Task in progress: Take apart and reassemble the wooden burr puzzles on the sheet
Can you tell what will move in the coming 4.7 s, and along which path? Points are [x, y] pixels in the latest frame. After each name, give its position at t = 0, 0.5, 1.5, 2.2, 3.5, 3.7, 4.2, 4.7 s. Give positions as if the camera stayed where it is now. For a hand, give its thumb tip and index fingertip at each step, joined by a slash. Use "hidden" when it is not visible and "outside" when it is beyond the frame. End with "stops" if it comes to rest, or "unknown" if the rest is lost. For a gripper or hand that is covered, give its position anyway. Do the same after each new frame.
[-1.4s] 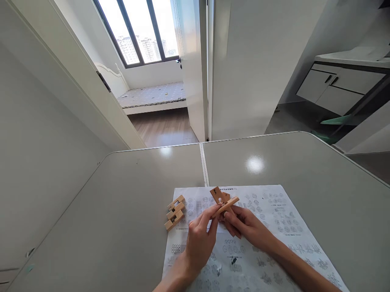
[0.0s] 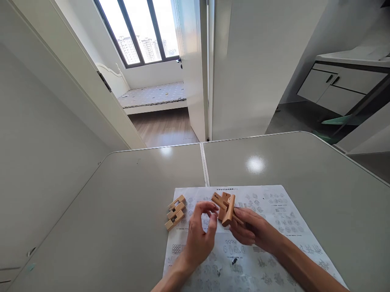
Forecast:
dark wooden slotted puzzle slat: [221, 203] [216, 222] [205, 207] [210, 224] [213, 240] [213, 240] [211, 239] [211, 222]
dark wooden notched puzzle slat: [229, 210] [230, 237] [211, 204] [215, 221] [222, 232] [222, 232] [223, 230] [216, 219]
dark wooden puzzle slat with hole: [225, 197] [225, 197] [225, 207] [230, 212] [231, 235] [231, 236] [223, 236] [213, 219]
left hand: [213, 214]/[215, 209] [226, 236]/[237, 218] [201, 201]/[215, 204] [209, 204]/[213, 217] [224, 222]/[224, 236] [224, 221]/[224, 233] [222, 223]/[223, 232] [205, 204]/[208, 204]
right hand: [234, 209]/[235, 228] [235, 226]/[230, 247] [221, 219]/[223, 191] [245, 231]/[227, 200] [253, 279]/[222, 211] [250, 279]/[222, 213] [235, 270]/[215, 216] [225, 220]/[217, 214]

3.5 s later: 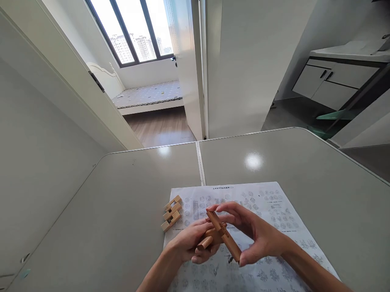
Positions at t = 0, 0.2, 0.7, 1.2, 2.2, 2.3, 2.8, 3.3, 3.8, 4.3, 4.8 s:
dark wooden slotted puzzle slat: [208, 240] [208, 240] [206, 240] [206, 222] [221, 230] [220, 231] [229, 185] [260, 172] [263, 172] stops
dark wooden notched puzzle slat: [217, 232] [217, 232] [218, 230] [211, 219] [224, 224] [220, 224] [229, 185] [260, 172] [265, 173] stops
dark wooden puzzle slat with hole: [224, 236] [224, 237] [217, 237] [208, 220] [213, 231] [210, 230] [229, 185] [260, 172] [263, 172] stops
left hand: [220, 222]/[220, 236] [220, 221]/[220, 232] [218, 223]/[219, 232] [201, 204]/[204, 204] [226, 240]/[217, 207] [223, 239]/[218, 209] [205, 206]/[212, 200] [211, 208]/[218, 214] [217, 213]/[220, 220] [193, 225]/[193, 220] [172, 220]/[164, 201]
right hand: [247, 279]/[217, 211] [244, 278]/[217, 213] [230, 270]/[210, 216] [220, 220]/[213, 214] [222, 215]/[221, 222] [224, 219]/[221, 226] [235, 192]/[236, 204] [258, 176]/[255, 181] [263, 175]/[262, 178] [255, 180]/[247, 187] [227, 208]/[228, 211]

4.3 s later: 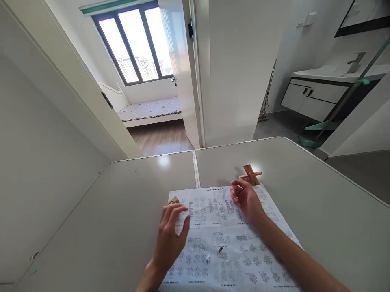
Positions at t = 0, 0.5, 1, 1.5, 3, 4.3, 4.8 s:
light wooden notched puzzle bar: [173, 200] [171, 204] [195, 201] [207, 201] [201, 200] [192, 196] [202, 206]
light wooden notched puzzle bar: [170, 216] [170, 216] [197, 213] [209, 214] [219, 213] [218, 199] [204, 228]
light wooden notched puzzle bar: [171, 210] [171, 210] [196, 206] [208, 207] [212, 207] [207, 194] [207, 194]
left hand: [188, 218]/[189, 213] [171, 218]/[165, 201] [197, 214]/[190, 195] [211, 213]/[209, 205] [204, 212]/[199, 192] [184, 193]/[197, 195] [197, 201]/[211, 204]
right hand: [240, 179]/[235, 186] [216, 201]/[218, 206] [216, 202]/[218, 207] [214, 202]/[217, 207] [221, 229]/[212, 202] [215, 208]/[215, 189] [205, 244]/[195, 216]

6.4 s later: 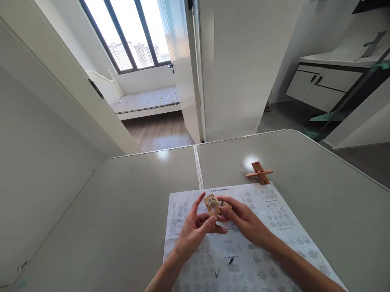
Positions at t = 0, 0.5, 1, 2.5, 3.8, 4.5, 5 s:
light wooden notched puzzle bar: [212, 205] [214, 211] [215, 214] [217, 222] [216, 218] [204, 206] [216, 225]
light wooden notched puzzle bar: [224, 205] [213, 216] [215, 215] [214, 217] [226, 192] [223, 196] [227, 195]
left hand: [215, 216]/[208, 195] [222, 224]/[216, 201] [221, 223]/[217, 202] [229, 236]/[219, 208] [217, 219]/[219, 215] [207, 212]/[207, 198] [221, 223]/[215, 217]
right hand: [223, 207]/[213, 200] [219, 214]/[222, 218] [220, 210]/[227, 216] [221, 216]/[220, 217] [234, 191]/[232, 196] [232, 193]/[230, 199] [235, 191]/[235, 202]

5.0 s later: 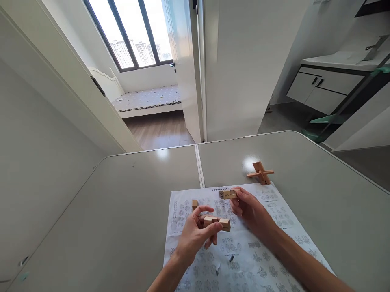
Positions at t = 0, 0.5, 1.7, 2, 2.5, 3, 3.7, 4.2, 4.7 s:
light wooden notched puzzle bar: [217, 223] [218, 230] [215, 228] [219, 229] [220, 231] [218, 226] [220, 236] [220, 237] [217, 231]
light wooden notched puzzle bar: [229, 194] [226, 207] [213, 218] [215, 214] [217, 216] [216, 214] [218, 225] [219, 225] [217, 222]
left hand: [222, 221]/[215, 215] [210, 209]/[220, 219] [208, 208]/[219, 211] [213, 214]/[220, 209] [213, 218]/[221, 212] [212, 213]/[218, 220] [215, 220]/[217, 231] [215, 218]/[216, 232] [212, 212]/[218, 234]
right hand: [236, 190]/[236, 200] [232, 198]/[233, 208] [215, 218]/[222, 224] [217, 215]/[225, 223] [218, 216]/[227, 223] [221, 213]/[227, 220] [221, 222]/[231, 238] [220, 222]/[224, 239] unknown

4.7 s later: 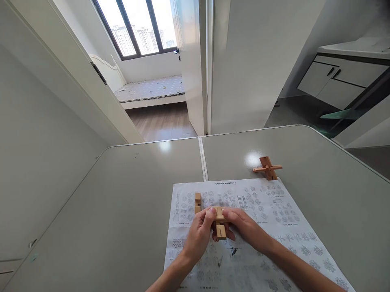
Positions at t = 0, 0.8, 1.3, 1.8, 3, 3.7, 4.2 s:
light wooden notched puzzle bar: [220, 225] [220, 226] [225, 229] [225, 219] [206, 194] [203, 197] [202, 196]
light wooden notched puzzle bar: [220, 216] [220, 216] [222, 218] [220, 211] [205, 198] [202, 194] [200, 193]
light wooden notched puzzle bar: [198, 203] [198, 203] [198, 203] [198, 203] hidden [220, 212] [223, 211]
left hand: [216, 206]/[221, 227] [215, 207]/[214, 225] [217, 213]/[216, 230] [226, 219]/[219, 202] [199, 197]/[212, 196] [209, 206]/[202, 187] [206, 201]/[200, 187]

